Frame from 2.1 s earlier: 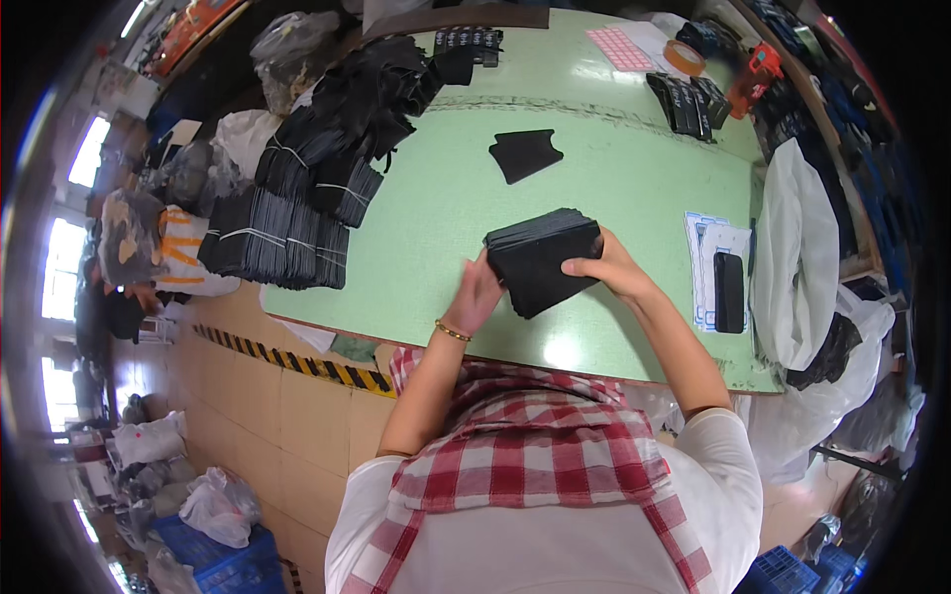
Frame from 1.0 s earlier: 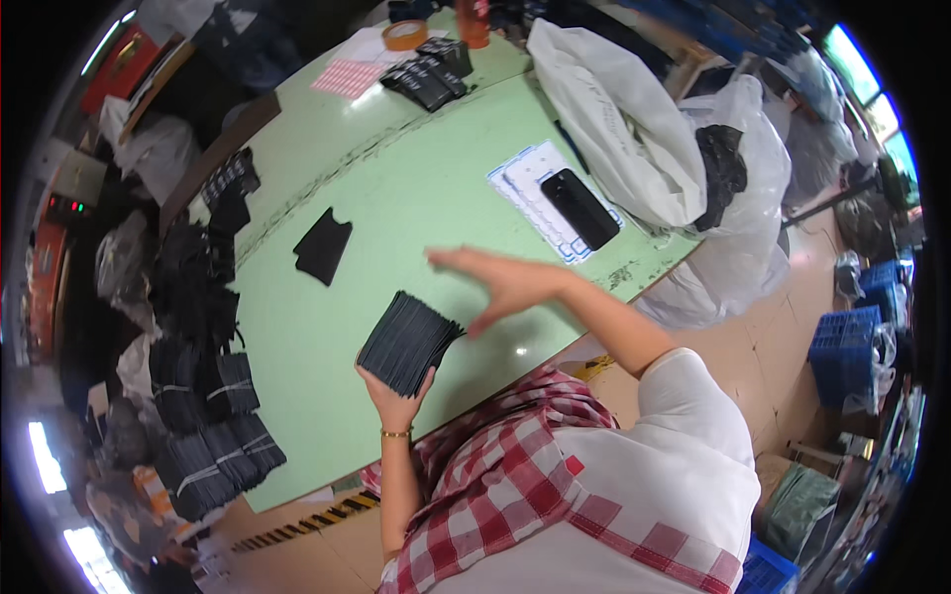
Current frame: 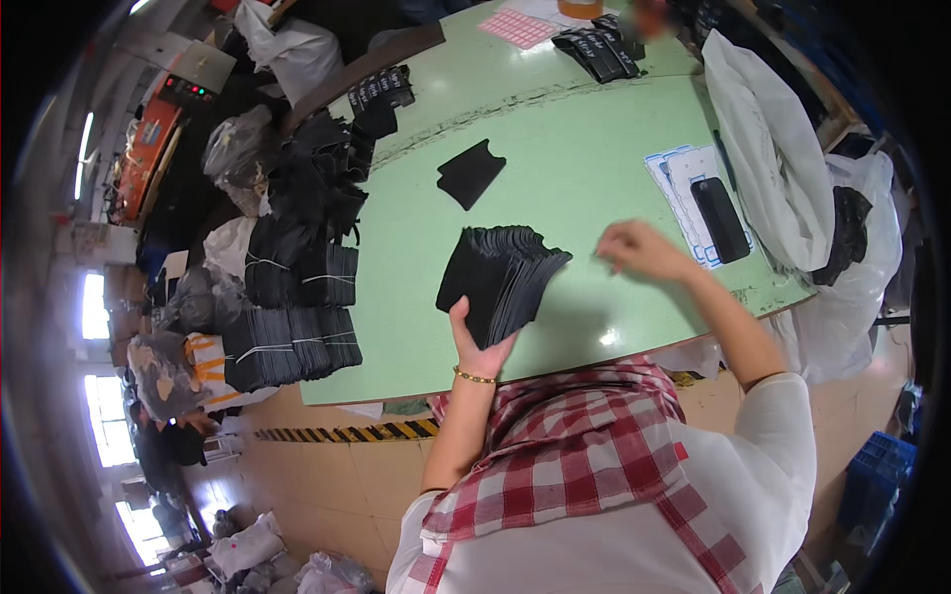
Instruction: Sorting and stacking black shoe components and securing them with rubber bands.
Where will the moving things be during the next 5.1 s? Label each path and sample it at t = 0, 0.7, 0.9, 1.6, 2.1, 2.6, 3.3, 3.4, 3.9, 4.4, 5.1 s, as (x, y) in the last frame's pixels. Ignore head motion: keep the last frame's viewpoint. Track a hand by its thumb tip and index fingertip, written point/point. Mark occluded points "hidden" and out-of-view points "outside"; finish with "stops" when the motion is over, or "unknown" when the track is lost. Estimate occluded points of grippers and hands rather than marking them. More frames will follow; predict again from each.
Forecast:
stack of black shoe components: (499, 282) (506, 322) (492, 313) (415, 364) (458, 321) (435, 311) (508, 377) (510, 379) (474, 295) (410, 312) (320, 334)
white rubber band: hidden hidden hidden (506, 250) (466, 300) (431, 344) (475, 354) (463, 375) (458, 291) (412, 317) (319, 325)
left hand: (459, 298)/(491, 267) (444, 358)/(473, 305) (413, 349)/(462, 299) (370, 364)/(399, 332) (470, 335)/(448, 313) (392, 326)/(428, 289) (457, 395)/(497, 343) (452, 396)/(495, 339) (502, 309)/(446, 303) (408, 315)/(441, 293) (400, 339)/(391, 321)
right hand: (601, 251)/(604, 259) (526, 296)/(509, 284) (516, 267)/(504, 277) (551, 200)/(470, 258) (592, 269)/(449, 325) (530, 419)/(505, 365) (486, 161)/(432, 262) (540, 182)/(459, 264) (544, 315)/(487, 307) (502, 315)/(500, 297) (369, 254)/(390, 262)

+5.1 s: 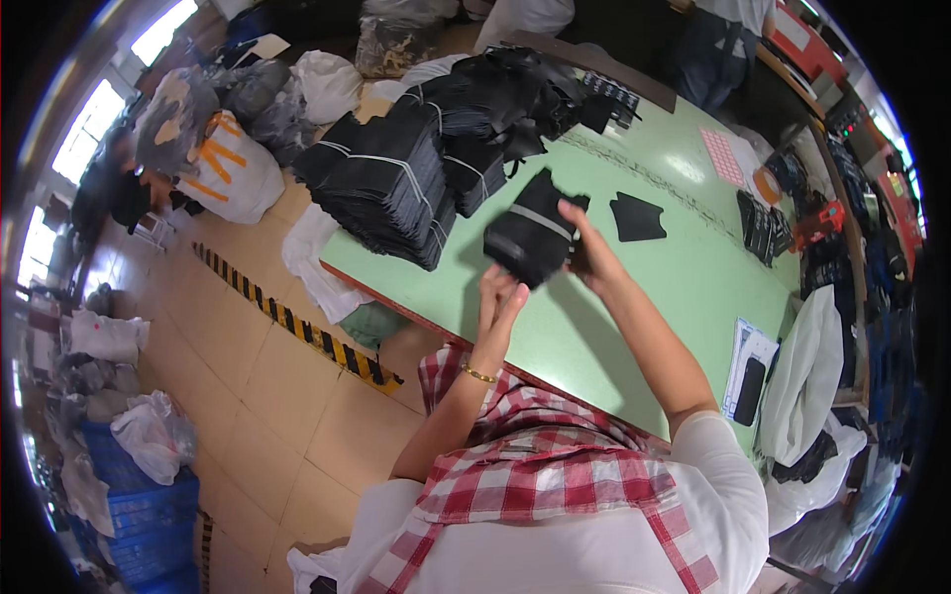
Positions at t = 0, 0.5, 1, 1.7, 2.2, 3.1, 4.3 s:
stack of black shoe components: (533, 229) (475, 130) (467, 133) (479, 138) stops
white rubber band: (541, 221) (481, 127) (470, 130) stops
left hand: (521, 289)/(502, 265) (517, 317)/(495, 285) (509, 317)/(490, 289) (498, 306)/(480, 278) (510, 203)/(486, 181) (462, 275)/(493, 252) (596, 358)/(585, 305)
right hand: (565, 205)/(546, 223) (495, 126)/(529, 137) (501, 135)/(496, 154) (679, 343)/(679, 359) (683, 347)/(678, 365) (540, 351)/(547, 313) (615, 328)/(576, 306)

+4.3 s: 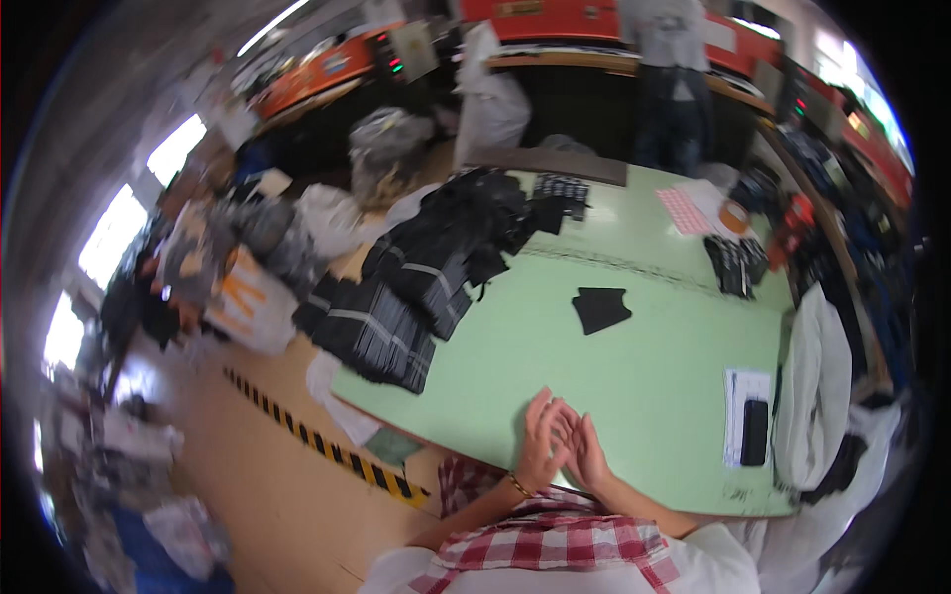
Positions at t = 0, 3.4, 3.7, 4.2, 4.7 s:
glossy black shoe piece: (602, 309) (602, 309) (602, 309) (604, 307) (647, 320)
left hand: (569, 446)/(554, 401) (511, 408)/(491, 383) stops
right hand: (586, 416)/(553, 402) outside/(784, 591) (631, 387)/(644, 383) (607, 316)/(625, 316) (654, 313)/(659, 313)

